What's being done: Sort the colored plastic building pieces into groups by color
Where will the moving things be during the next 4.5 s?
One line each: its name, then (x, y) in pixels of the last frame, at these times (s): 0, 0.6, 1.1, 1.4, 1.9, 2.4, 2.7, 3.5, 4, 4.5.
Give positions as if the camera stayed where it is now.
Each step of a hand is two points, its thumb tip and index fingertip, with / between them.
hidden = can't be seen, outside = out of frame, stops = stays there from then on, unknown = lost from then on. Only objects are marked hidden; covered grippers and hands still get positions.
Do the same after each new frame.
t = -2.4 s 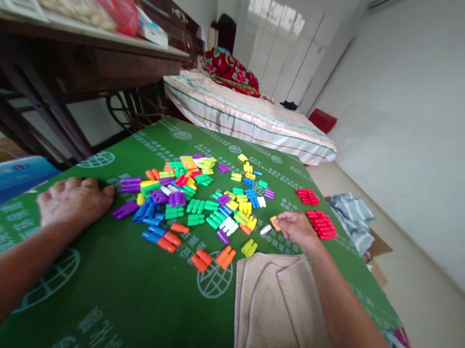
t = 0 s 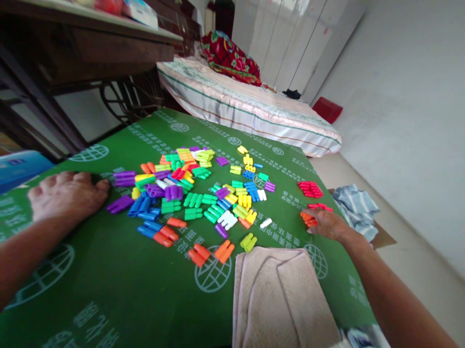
orange single building piece: (245, 223) (245, 223) (245, 223) (244, 225) (261, 221) (295, 214) (296, 212) (293, 209) stops
orange double building piece: (225, 251) (225, 251) (225, 251) (225, 251) (225, 251) (225, 251) (225, 251) (220, 259) (278, 227) (292, 221)
right hand: (311, 230)/(303, 211) (308, 228)/(303, 212) (249, 228)/(252, 230) (245, 230)/(247, 230) (264, 224)/(263, 224) (299, 217)/(295, 216) (297, 216)/(291, 210) (223, 263)/(224, 262) (283, 228)/(276, 227) (295, 224)/(293, 218)

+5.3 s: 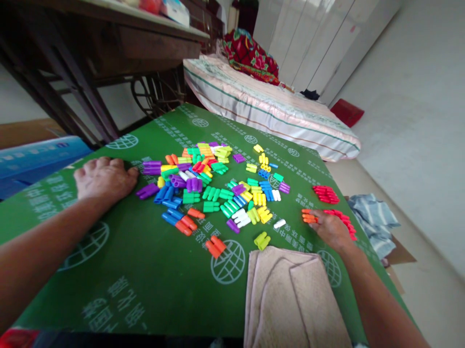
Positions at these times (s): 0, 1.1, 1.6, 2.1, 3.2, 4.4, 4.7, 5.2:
dark orange double building piece: (216, 246) (211, 253) (309, 230) stops
dark orange double building piece: (187, 225) (187, 225) (187, 225) (187, 225) (187, 225) (281, 213) (322, 208) (318, 209)
right hand: (312, 222)/(308, 213) (215, 259)/(212, 251) (311, 233)/(304, 228) (318, 232)/(316, 229) (218, 251)/(215, 249) (281, 219)/(276, 214) (324, 212)/(317, 206) (324, 212)/(312, 205)

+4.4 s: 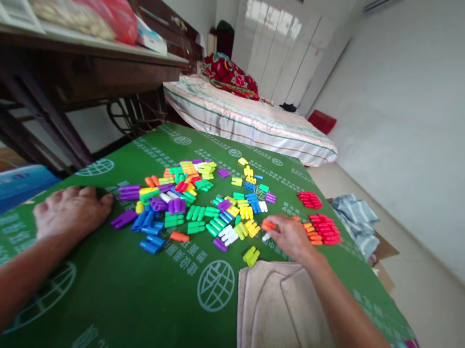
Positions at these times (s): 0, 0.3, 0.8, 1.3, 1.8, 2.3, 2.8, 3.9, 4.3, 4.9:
dark orange double building piece: (270, 226) (309, 215) (306, 217) (304, 219) (303, 224) stops
dark orange single building piece: (179, 237) (179, 237) (179, 237) (179, 237) (179, 237) (179, 237) (174, 247) (204, 245) stops
red double building piece: (190, 189) (190, 189) (190, 189) (190, 189) (190, 189) (190, 189) (190, 189) (184, 194) (198, 213) (213, 216)
left hand: (113, 194)/(95, 196) (113, 193)/(95, 196) (116, 192)/(97, 195) (116, 193)/(97, 196) (116, 195)/(96, 197) (109, 200)/(96, 201) (103, 204)/(94, 203) (99, 204)/(88, 204) (104, 198)/(91, 199) (105, 196)/(92, 199)
right hand: (270, 232)/(265, 227) (312, 219)/(304, 213) (312, 219)/(300, 213) (305, 220)/(295, 215) (305, 214)/(297, 211) (246, 244)/(239, 247) (175, 258)/(168, 257) (178, 206)/(177, 201) (196, 218)/(197, 215) (211, 221)/(202, 217)

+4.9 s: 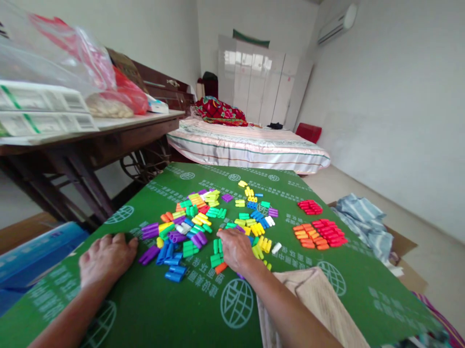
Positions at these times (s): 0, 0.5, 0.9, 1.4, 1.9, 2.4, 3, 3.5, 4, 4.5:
red double building piece: (226, 239) (239, 239) (242, 260) (236, 283) (234, 286) (233, 286) (234, 286) (232, 280) (232, 276) (234, 275)
left hand: (136, 236)/(124, 242) (143, 247)/(141, 244) (218, 261)/(217, 252) (232, 283)/(236, 283) (231, 284)/(233, 287) (230, 283)/(231, 286) (229, 282)/(231, 283) (229, 277)/(230, 272) (233, 274)/(230, 269) (234, 272)/(230, 268)
right hand: (225, 243)/(217, 241) (244, 236)/(239, 232) (246, 252)/(243, 249) (240, 276)/(236, 273) (238, 282)/(234, 283) (237, 282)/(233, 282) (238, 281)/(233, 282) (236, 274)/(232, 278) (238, 271)/(233, 275) (239, 271)/(234, 275)

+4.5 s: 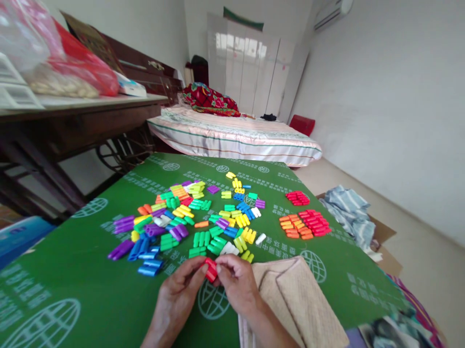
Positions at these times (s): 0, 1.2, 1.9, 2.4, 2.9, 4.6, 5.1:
red double building piece: (211, 271) (198, 280) (216, 263) (205, 279) (206, 271) (299, 201) (293, 205)
left hand: (208, 268)/(206, 264) (201, 270)/(202, 267) (203, 271)/(205, 265) (211, 281)/(214, 277) (208, 276)/(207, 277) (209, 264)/(204, 265) (180, 266)/(180, 269)
right hand: (214, 267)/(210, 271) (209, 283)/(202, 275) (230, 270)/(220, 267) (222, 281)/(216, 271) (217, 275)/(212, 271) (305, 209)/(300, 207) (250, 259)/(243, 258)

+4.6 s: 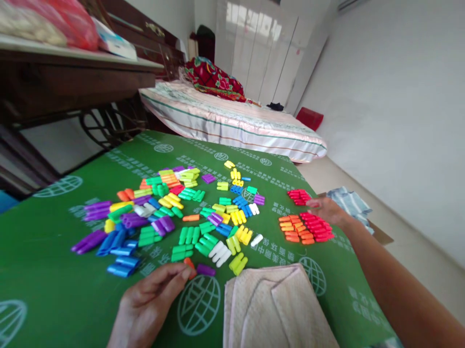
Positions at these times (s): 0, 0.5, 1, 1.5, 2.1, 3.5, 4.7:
dark orange single building piece: (190, 264) (190, 264) (187, 277) (254, 238) (308, 226) hidden hidden
light orange single building piece: (191, 217) (191, 217) (191, 217) (191, 217) (191, 217) hidden (293, 221)
left hand: (194, 272)/(190, 270) (158, 271)/(159, 273) (126, 277)/(129, 271) (134, 270)/(136, 266) (141, 270)/(143, 266) (151, 269)/(153, 266) (155, 268)/(157, 266)
right hand: (310, 211)/(304, 208) (244, 264)/(236, 262) (184, 284)/(192, 284) (258, 241)/(258, 246) (309, 229)/(306, 231) unknown

